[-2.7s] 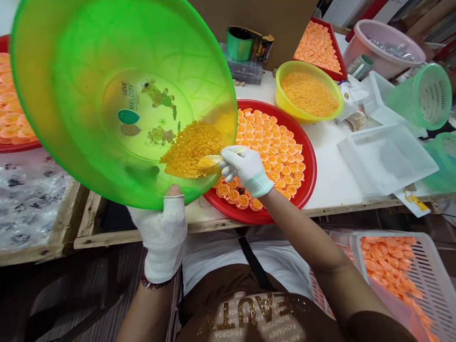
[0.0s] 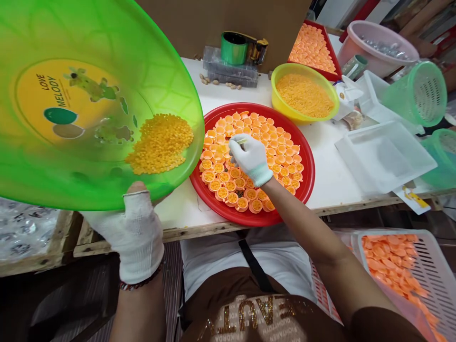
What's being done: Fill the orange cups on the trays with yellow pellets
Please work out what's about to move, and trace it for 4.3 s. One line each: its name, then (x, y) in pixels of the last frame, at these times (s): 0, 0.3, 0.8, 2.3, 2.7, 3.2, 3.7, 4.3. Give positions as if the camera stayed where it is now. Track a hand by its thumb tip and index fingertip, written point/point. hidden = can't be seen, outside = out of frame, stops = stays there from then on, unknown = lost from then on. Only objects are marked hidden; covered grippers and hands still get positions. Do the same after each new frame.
green plastic basin: (80, 98) (87, 97) (102, 95) (75, 97) (92, 94) (99, 95) (88, 95) (85, 97)
small cream plastic spoon: (229, 146) (223, 143) (204, 152) (223, 140) (214, 142) (222, 144) (241, 145) (240, 142)
left hand: (149, 193)/(101, 176) (158, 192)/(113, 174) (168, 188)/(131, 173) (148, 194)/(91, 177) (167, 190)/(124, 173) (166, 186)/(125, 168) (152, 191)/(97, 175) (149, 192)/(94, 177)
right hand: (231, 142)/(229, 148) (226, 141)/(223, 147) (207, 144)/(209, 148) (226, 135)/(224, 141) (216, 136)/(214, 143) (225, 137)/(228, 143) (244, 140)/(242, 144) (244, 138)/(243, 141)

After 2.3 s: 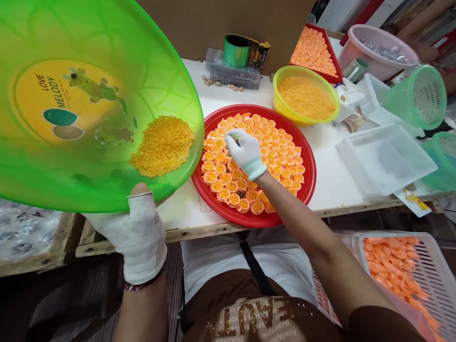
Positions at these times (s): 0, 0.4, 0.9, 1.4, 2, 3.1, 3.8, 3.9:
green plastic basin: (80, 99) (96, 96) (103, 97) (92, 98) (89, 99) (143, 94) (120, 100) (122, 99)
small cream plastic spoon: (224, 142) (215, 144) (223, 145) (242, 147) (241, 144) (231, 152) (252, 150) (252, 150)
left hand: (150, 195)/(93, 178) (168, 191)/(126, 174) (168, 187)/(127, 169) (153, 192)/(100, 176) (150, 193)/(96, 178) (192, 186)/(165, 169) (168, 191)/(129, 170) (169, 190)/(132, 170)
right hand: (227, 137)/(225, 143) (217, 138)/(216, 144) (226, 138)/(229, 145) (245, 142)/(243, 145) (245, 140)/(244, 143) (233, 147)/(230, 152) (254, 142)/(254, 147) (255, 143)/(254, 146)

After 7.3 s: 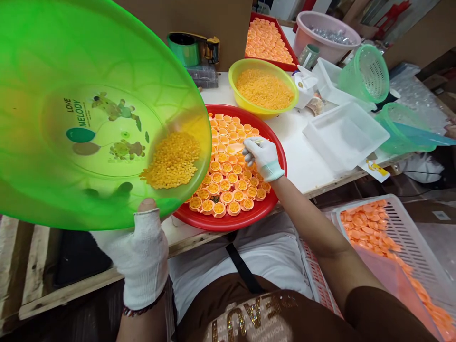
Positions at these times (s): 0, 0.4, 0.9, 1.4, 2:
green plastic basin: (91, 114) (98, 114) (124, 113) (97, 116) (130, 110)
small cream plastic spoon: (241, 146) (239, 152) (206, 167) (243, 153) (207, 165)
left hand: (158, 200)/(107, 181) (163, 201)/(113, 182) (175, 199)/(145, 182) (160, 203)/(109, 182) (180, 200)/(145, 180)
right hand: (245, 142)/(244, 147) (239, 153)/(235, 155) (208, 159)/(208, 163) (245, 147)/(243, 151) (209, 159)/(208, 163)

